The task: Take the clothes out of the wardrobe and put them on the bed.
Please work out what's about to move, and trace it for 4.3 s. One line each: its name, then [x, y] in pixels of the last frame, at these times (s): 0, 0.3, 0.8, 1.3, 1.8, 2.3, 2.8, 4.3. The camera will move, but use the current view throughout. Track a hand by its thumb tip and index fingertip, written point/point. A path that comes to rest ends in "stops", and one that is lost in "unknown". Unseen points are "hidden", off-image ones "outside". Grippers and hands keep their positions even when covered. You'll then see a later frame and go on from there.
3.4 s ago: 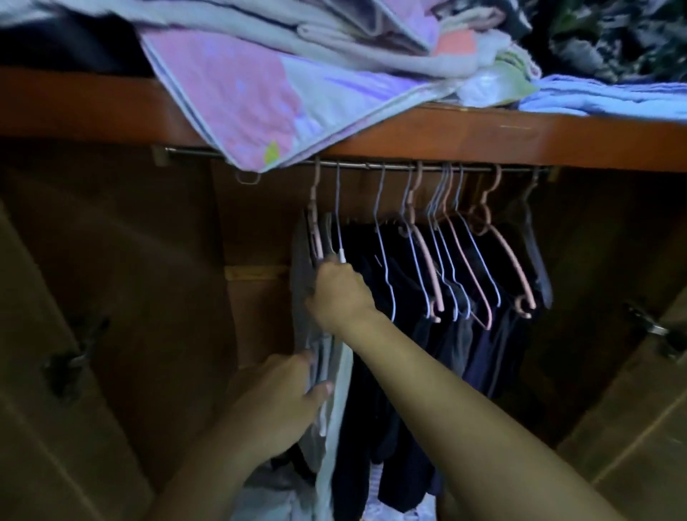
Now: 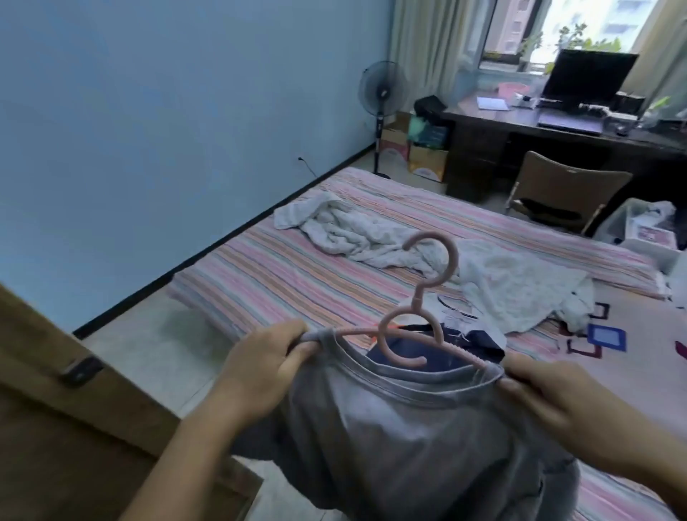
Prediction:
gray T-shirt on pink hanger: hidden [483, 406] [488, 338] [470, 348] [462, 334] [394, 339] stops

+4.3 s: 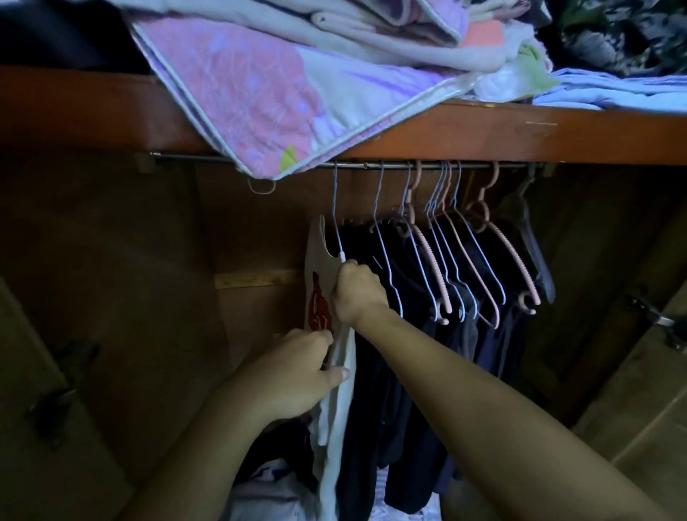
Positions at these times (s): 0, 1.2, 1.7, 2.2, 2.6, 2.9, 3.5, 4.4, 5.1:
white Coke T-shirt on wire hanger: [331, 338] [369, 370] [521, 490] outside hidden hidden hidden hidden hidden
left hand: [351, 365]/[331, 350] [326, 316]/[310, 262] unknown
right hand: [345, 292]/[350, 276] [439, 316]/[449, 334] unknown

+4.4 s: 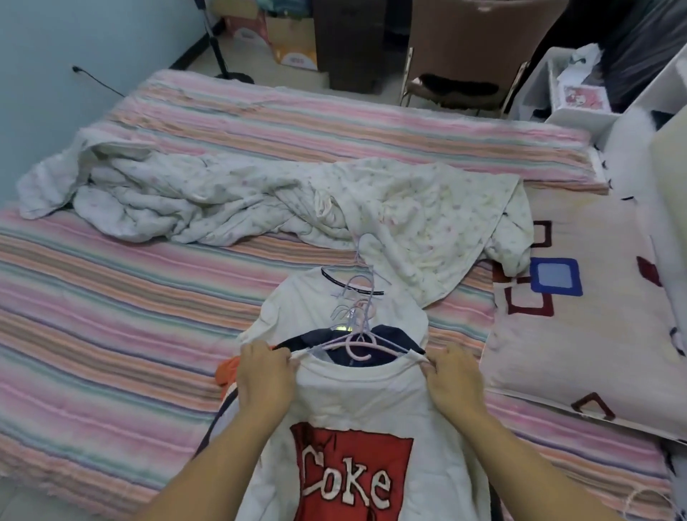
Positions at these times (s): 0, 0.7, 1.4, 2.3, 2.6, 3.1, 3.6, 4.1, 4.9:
white Coke T-shirt on wire hanger: [354, 457] [355, 424] [365, 391] stops
left hand: [293, 356]/[289, 362] [325, 372]/[318, 344] outside unknown
right hand: [425, 359]/[424, 364] [381, 350]/[384, 338] outside unknown

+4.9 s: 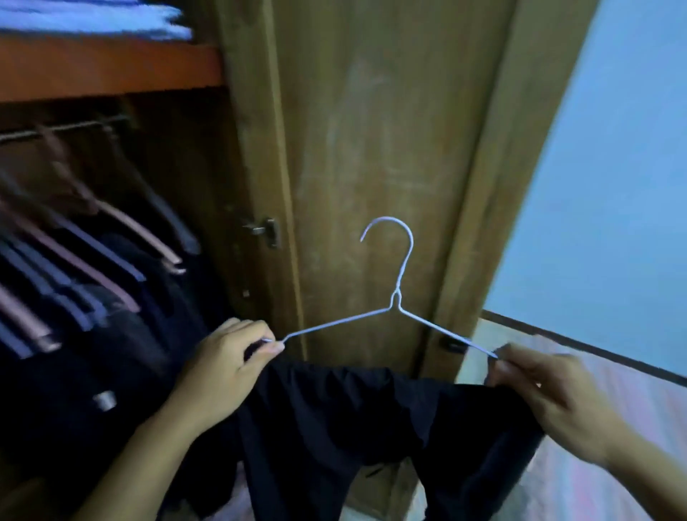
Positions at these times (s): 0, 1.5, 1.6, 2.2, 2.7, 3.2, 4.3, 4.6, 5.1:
black shorts on wire hanger: [381, 430] outside outside outside outside outside hidden hidden hidden
left hand: [281, 341]/[270, 355] outside outside outside outside outside [388, 385]/[381, 357] [273, 326]/[263, 299] [38, 414]/[18, 405]

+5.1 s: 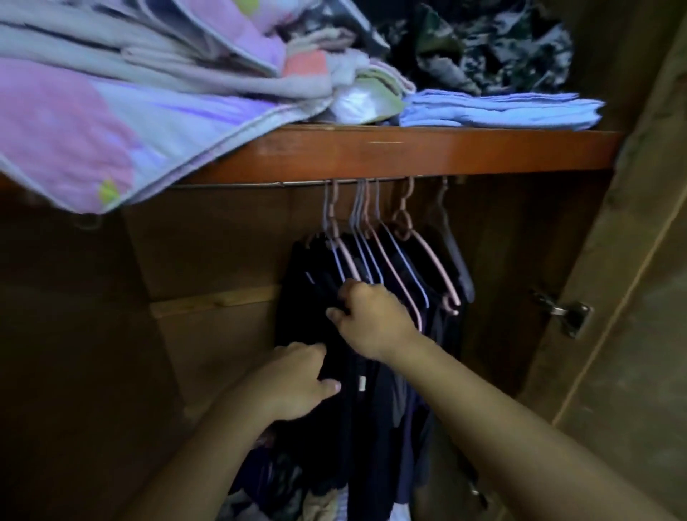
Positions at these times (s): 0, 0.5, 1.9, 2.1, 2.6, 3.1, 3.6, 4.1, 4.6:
black trousers on wire hanger: [317, 333] [319, 350] [331, 382] [363, 421] outside outside outside hidden hidden
left hand: [340, 380]/[324, 362] [307, 352]/[298, 327] [299, 312]/[276, 264] [325, 305]/[291, 246] [527, 381]/[510, 390] outside outside unknown
right hand: [328, 310]/[343, 302] [335, 286]/[343, 259] [381, 315]/[387, 324] [461, 354]/[462, 355] outside unknown

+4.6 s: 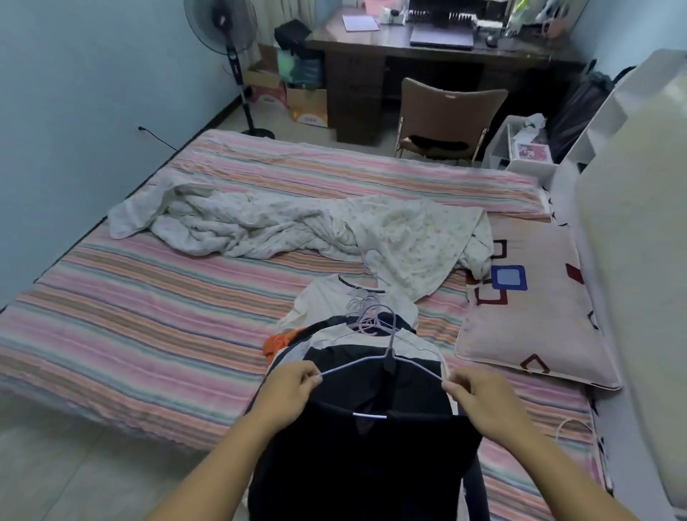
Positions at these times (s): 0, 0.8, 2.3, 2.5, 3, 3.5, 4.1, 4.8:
black trousers on wire hanger: [365, 467] [373, 369] outside stops
left hand: [319, 379]/[317, 389] [333, 329]/[336, 331] outside unknown
right hand: [442, 383]/[458, 397] [416, 329]/[412, 332] outside unknown

